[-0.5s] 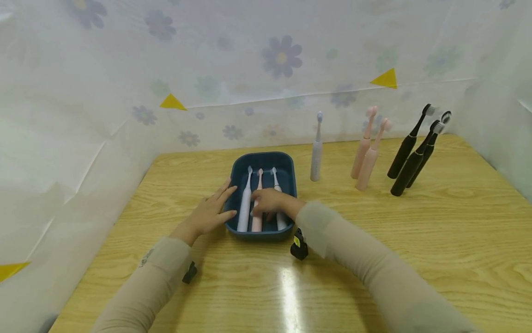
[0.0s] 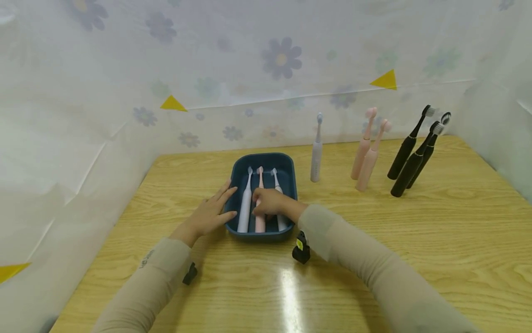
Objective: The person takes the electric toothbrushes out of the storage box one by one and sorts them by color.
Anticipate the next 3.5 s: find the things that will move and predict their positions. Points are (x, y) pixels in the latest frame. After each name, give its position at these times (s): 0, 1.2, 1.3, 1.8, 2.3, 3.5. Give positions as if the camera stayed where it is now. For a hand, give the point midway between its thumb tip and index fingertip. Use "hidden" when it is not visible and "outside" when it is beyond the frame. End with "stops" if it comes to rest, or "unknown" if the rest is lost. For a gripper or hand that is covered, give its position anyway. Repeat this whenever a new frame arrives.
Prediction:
pink electric toothbrush: (260, 203) (267, 176) (270, 173) (281, 168) (294, 164) (339, 163)
right hand: (256, 207) (264, 176) (267, 174) (280, 169) (294, 168) (341, 169)

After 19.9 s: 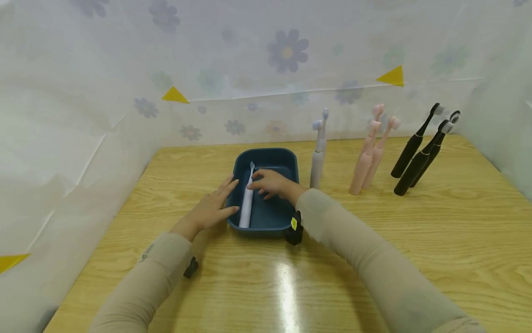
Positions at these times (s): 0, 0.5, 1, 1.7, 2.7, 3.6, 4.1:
white electric toothbrush: (248, 198) (247, 198) (248, 198) (257, 199) (258, 190) (263, 167) (286, 158)
right hand: (251, 182) (248, 188) (247, 193) (254, 195) (254, 178) (263, 155) (289, 150)

